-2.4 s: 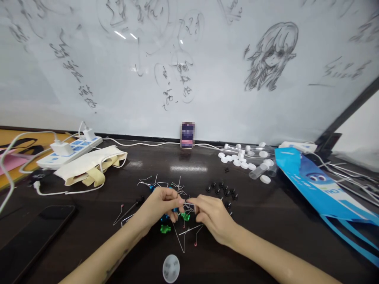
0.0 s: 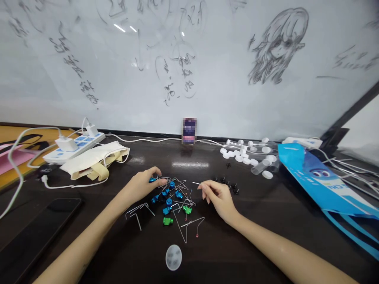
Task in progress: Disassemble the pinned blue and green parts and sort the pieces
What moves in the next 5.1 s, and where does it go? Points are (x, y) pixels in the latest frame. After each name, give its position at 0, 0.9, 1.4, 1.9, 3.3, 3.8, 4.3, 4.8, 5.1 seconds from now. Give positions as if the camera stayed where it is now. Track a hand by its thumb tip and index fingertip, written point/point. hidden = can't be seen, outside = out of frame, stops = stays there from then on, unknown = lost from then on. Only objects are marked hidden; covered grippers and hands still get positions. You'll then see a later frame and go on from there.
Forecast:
small silver hex key: (197, 184) (196, 185) (197, 183) (190, 196) (196, 188) (193, 194) stops
blue part with green-tipped wire: hidden hidden (162, 166) (186, 198) (186, 192) (186, 194) stops
left hand: (166, 180)/(162, 179) (150, 182)/(156, 179) (165, 172)/(162, 173) (184, 204)/(188, 196) (186, 187)/(189, 187) (189, 190)/(190, 191) (188, 191)/(191, 193) (190, 196)/(189, 196) (191, 196)/(192, 201)
right hand: (203, 185)/(199, 191) (202, 186)/(198, 192) (203, 185)/(198, 191) (196, 205)/(189, 210) (201, 190)/(195, 195) (197, 192)/(196, 203) stops

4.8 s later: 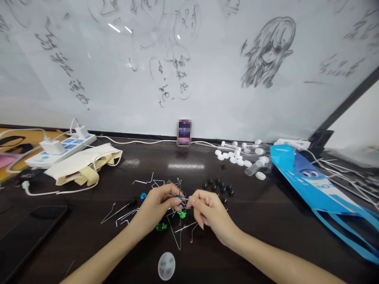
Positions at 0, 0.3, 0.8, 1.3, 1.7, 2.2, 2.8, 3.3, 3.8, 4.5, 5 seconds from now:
small silver hex key: (186, 200) (187, 200) (188, 194) (185, 202) (189, 204) (184, 201) (183, 198) (183, 198) (183, 202) (189, 186) (191, 183)
blue part with green-tipped wire: (180, 200) (179, 200) (175, 196) (176, 202) (176, 201) (175, 201) (174, 198) hidden hidden hidden (144, 182)
left hand: (184, 199)/(183, 200) (185, 200)/(186, 205) (176, 196)/(182, 196) (183, 197)/(183, 208) (177, 202)/(185, 204) (181, 197)/(181, 206) (178, 195)/(182, 202) (177, 194)/(181, 198) (179, 195)/(181, 202) (176, 264)/(179, 271) (158, 182)/(160, 189)
right hand: (191, 196)/(189, 208) (191, 197)/(190, 209) (198, 184)/(192, 213) (189, 205)/(186, 202) (189, 197)/(191, 213) (190, 204)/(182, 203) (188, 201)/(185, 206) (188, 197)/(185, 211) (188, 196)/(184, 216) (194, 190)/(188, 195) (195, 187)/(190, 194)

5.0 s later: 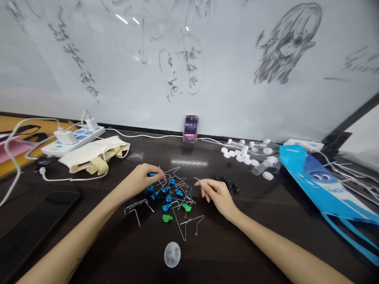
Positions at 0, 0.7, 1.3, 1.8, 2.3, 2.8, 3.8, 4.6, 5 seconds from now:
small silver hex key: (198, 179) (197, 180) (196, 181) (196, 180) (196, 180) (196, 184) (191, 198) stops
blue part with green-tipped wire: (152, 174) hidden hidden hidden hidden hidden (150, 183) stops
blue part with bent wire: (151, 189) (151, 189) (151, 189) (158, 187) (165, 185) (172, 182) (182, 194) (184, 197) (186, 196)
left hand: (166, 176)/(167, 183) (154, 174)/(154, 175) (154, 180)/(153, 179) (148, 188)/(150, 188) (154, 197)/(155, 195) (175, 184)/(173, 184) (190, 200)/(191, 195) (192, 207)/(184, 199) (193, 202)/(187, 200)
right hand: (201, 183)/(196, 189) (201, 184)/(196, 188) (201, 184)/(195, 189) (200, 183)/(195, 190) (200, 184)/(195, 190) (202, 183)/(195, 185) (198, 201)/(196, 211) (197, 200)/(193, 210) (197, 197)/(193, 210)

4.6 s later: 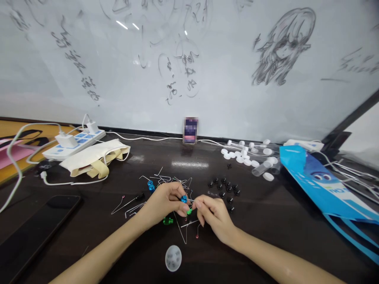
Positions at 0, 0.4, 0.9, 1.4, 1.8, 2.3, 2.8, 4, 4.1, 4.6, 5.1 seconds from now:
small silver hex key: (192, 201) (192, 199) (193, 205) (194, 195) (195, 197) (194, 196) (190, 197) (194, 198) (193, 195) (192, 194) (195, 183)
blue part with bent wire: (184, 200) (186, 198) (185, 213) (184, 206) (183, 200) hidden hidden hidden hidden hidden (176, 200)
left hand: (192, 209)/(185, 201) (194, 204)/(187, 202) (195, 202)/(193, 212) (189, 196)/(189, 202) (192, 195)/(189, 204) (189, 195)/(188, 204) (192, 196)/(190, 205) (190, 194)/(189, 203) (188, 193)/(188, 201) (186, 190)/(185, 198) (187, 191)/(185, 201)
right hand: (197, 202)/(193, 212) (197, 199)/(193, 212) (200, 208)/(192, 210) (199, 189)/(201, 212) (202, 195)/(194, 207) (203, 189)/(192, 188) (197, 200)/(190, 194) (197, 198)/(191, 191) (201, 188)/(193, 201) (203, 188)/(192, 184) (204, 188)/(197, 187)

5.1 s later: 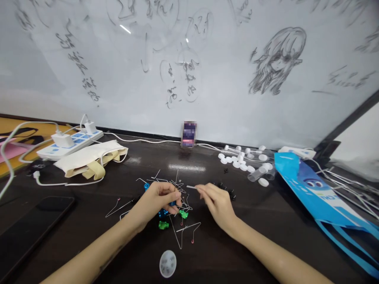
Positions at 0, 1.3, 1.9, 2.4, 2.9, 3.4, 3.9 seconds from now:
small silver hex key: (192, 187) (190, 191) stops
blue part with bent wire: (173, 203) (150, 185) (142, 176) (145, 170) (139, 171) (145, 176) (145, 176)
left hand: (185, 194)/(182, 204) (162, 185)/(154, 196) (154, 173)/(148, 181) (149, 173)/(147, 171) (146, 173)/(144, 171) (141, 173)/(137, 174) (147, 185)/(142, 184)

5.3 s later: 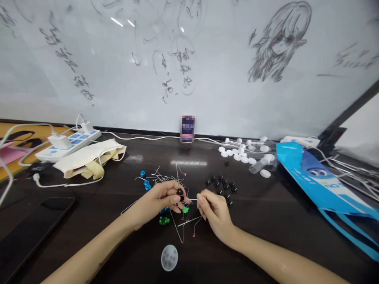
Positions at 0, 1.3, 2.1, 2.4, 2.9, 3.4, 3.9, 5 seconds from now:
small silver hex key: (192, 200) (190, 199) (184, 187) (172, 179) (175, 182) (178, 182) (178, 185) (175, 178)
black part with pink-tipped wire: (180, 195) (181, 201) (169, 192) (165, 188) (168, 188) hidden hidden hidden
left hand: (184, 197)/(187, 195) (189, 208)/(190, 206) (174, 194)/(180, 191) (170, 178)/(171, 191) (169, 184)/(173, 191) (169, 189)/(176, 187) (168, 189)/(174, 187) (165, 180)/(170, 183)
right hand: (199, 197)/(200, 212) (195, 195)/(195, 211) (186, 180)/(196, 200) (178, 179)/(178, 185) (179, 181)/(174, 191) (183, 171)/(187, 196) (184, 170)/(179, 197) (182, 170)/(173, 179)

